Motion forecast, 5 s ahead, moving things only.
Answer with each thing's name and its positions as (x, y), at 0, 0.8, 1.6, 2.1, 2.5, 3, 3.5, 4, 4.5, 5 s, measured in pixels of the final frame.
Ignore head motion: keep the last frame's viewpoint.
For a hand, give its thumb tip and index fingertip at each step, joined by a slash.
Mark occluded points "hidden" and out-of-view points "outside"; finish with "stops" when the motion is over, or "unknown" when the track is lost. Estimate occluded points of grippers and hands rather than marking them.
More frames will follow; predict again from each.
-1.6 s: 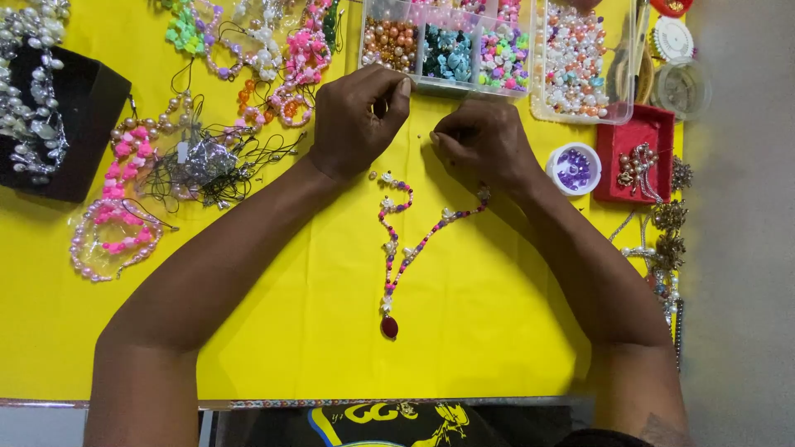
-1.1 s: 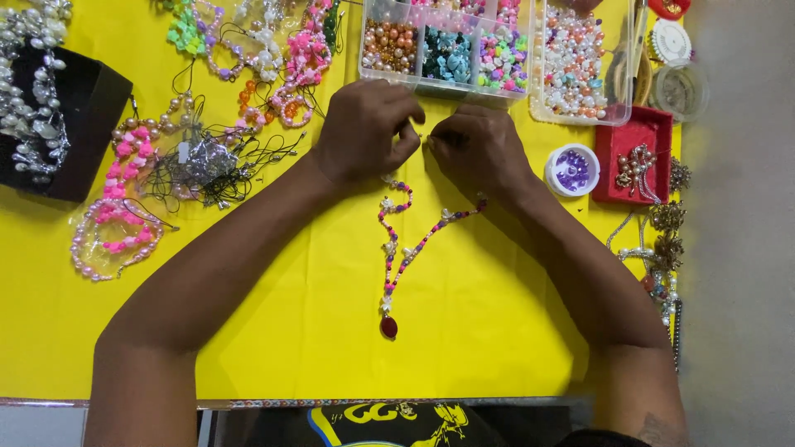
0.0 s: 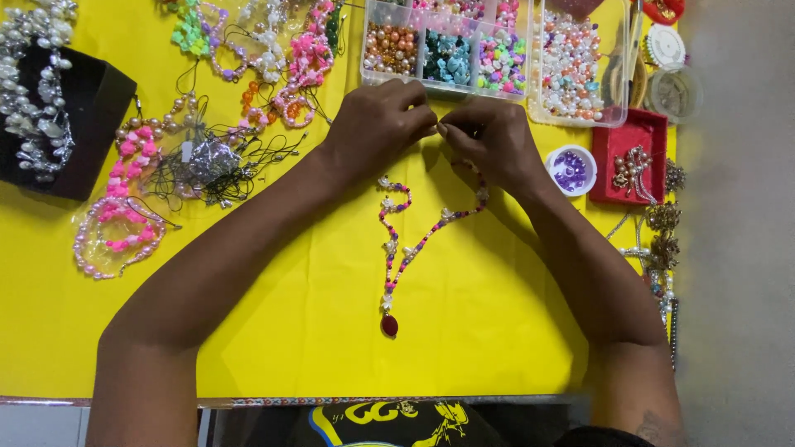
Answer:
left hand: (440, 127)/(426, 117) (440, 117)/(431, 116) (432, 117)/(429, 111) (434, 122)/(427, 116) (433, 123)/(428, 115) (434, 124)/(429, 114) (432, 124)/(427, 115) (433, 120)/(428, 111) (430, 112)/(427, 109) (430, 120)/(433, 114)
right hand: (443, 127)/(441, 127) (445, 128)/(447, 129) (512, 75)/(517, 65) (449, 10)/(444, 2) (437, 3)/outside (444, 8)/(440, 2) outside outside/(444, 1) (445, 129)/(441, 127) (462, 115)/(457, 110)

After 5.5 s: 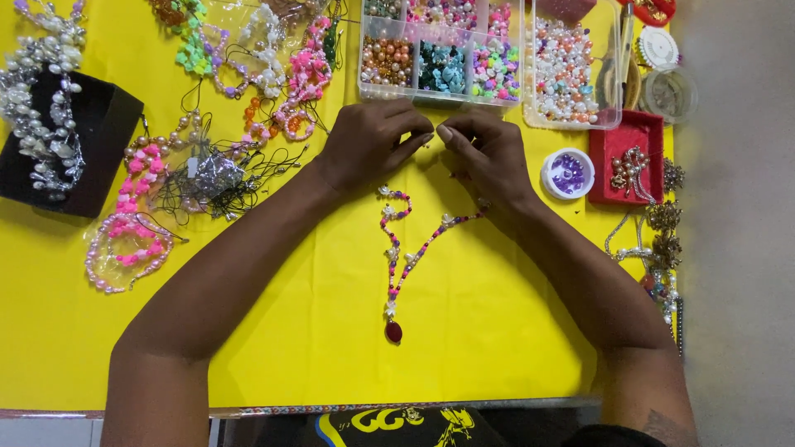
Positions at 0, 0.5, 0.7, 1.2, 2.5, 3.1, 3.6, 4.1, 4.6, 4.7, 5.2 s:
left hand: (430, 132)/(434, 129) (419, 118)/(422, 114) (420, 117)/(423, 113) (420, 118)/(424, 112) (419, 135)/(424, 138) (429, 141)/(429, 130) (430, 127)/(427, 119) (431, 130)/(427, 122) (423, 126)/(428, 111) (410, 117)/(421, 110) (411, 122)/(420, 117)
right hand: (441, 131)/(433, 131) (444, 138)/(443, 138) (443, 138)/(443, 141) (441, 140)/(441, 140) (441, 135)/(435, 130) (437, 134)/(437, 136) (424, 139)/(425, 137) (447, 122)/(446, 132) (442, 132)/(444, 140) (442, 138)/(442, 143) (440, 143)/(441, 146)

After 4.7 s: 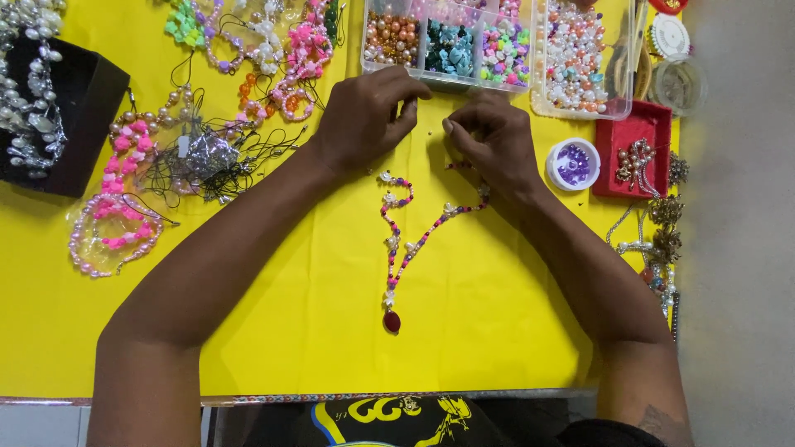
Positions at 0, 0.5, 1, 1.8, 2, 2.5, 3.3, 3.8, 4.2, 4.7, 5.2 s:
left hand: (416, 99)/(427, 93) (416, 104)/(426, 100) (417, 116)/(428, 110) (423, 121)/(409, 138) (438, 139)/(445, 106) (429, 91)/(423, 92) (435, 101)/(429, 97) (436, 111)/(436, 101) (437, 111)/(435, 100) (436, 107)/(434, 97) (432, 108)/(438, 102)
right hand: (448, 123)/(447, 128) (445, 128)/(446, 132) (444, 132)/(445, 133) (447, 128)/(446, 127) (449, 128)/(449, 127) (447, 141)/(450, 147) (474, 143)/(478, 146) outside outside (459, 5)/outside (452, 134)/(445, 124)

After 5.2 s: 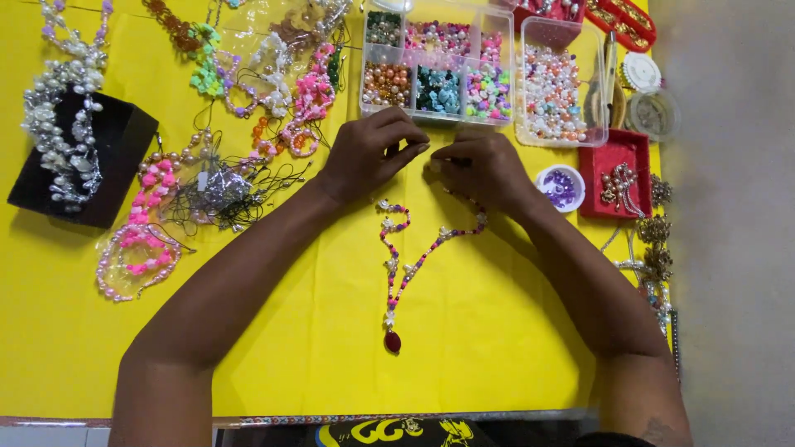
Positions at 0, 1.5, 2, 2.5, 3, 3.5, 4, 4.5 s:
left hand: (422, 144)/(426, 138) (413, 139)/(422, 128) (413, 139)/(422, 130) (411, 145)/(421, 138) (411, 158)/(421, 153) (412, 166)/(415, 164) (420, 160)/(426, 152) (427, 143)/(422, 138)

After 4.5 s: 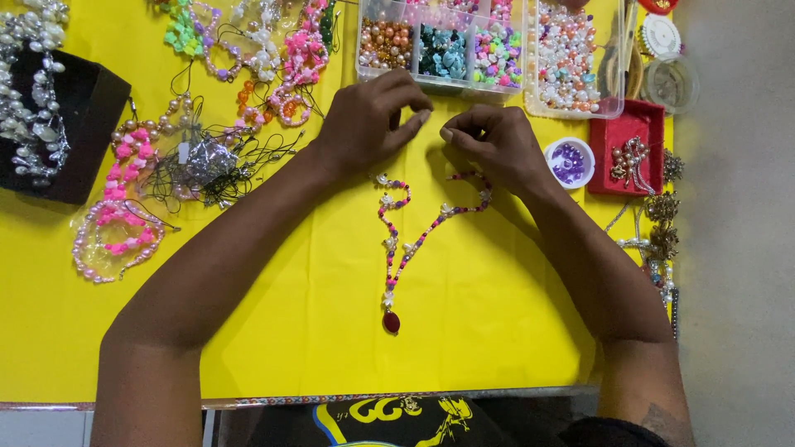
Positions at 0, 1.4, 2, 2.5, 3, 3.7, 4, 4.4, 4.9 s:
left hand: (432, 112)/(426, 107) (427, 119)/(424, 114) (427, 125)/(429, 116) (429, 125)/(431, 114) (429, 126)/(430, 117) (428, 122)/(431, 120) (424, 127)/(428, 123) (426, 125)/(431, 120) (420, 117)/(426, 109)
right hand: (445, 131)/(444, 134) (462, 158)/(468, 165) outside outside outside (444, 139)/(443, 129) (444, 139)/(441, 128) (438, 127)/(435, 125) (450, 126)/(446, 129)

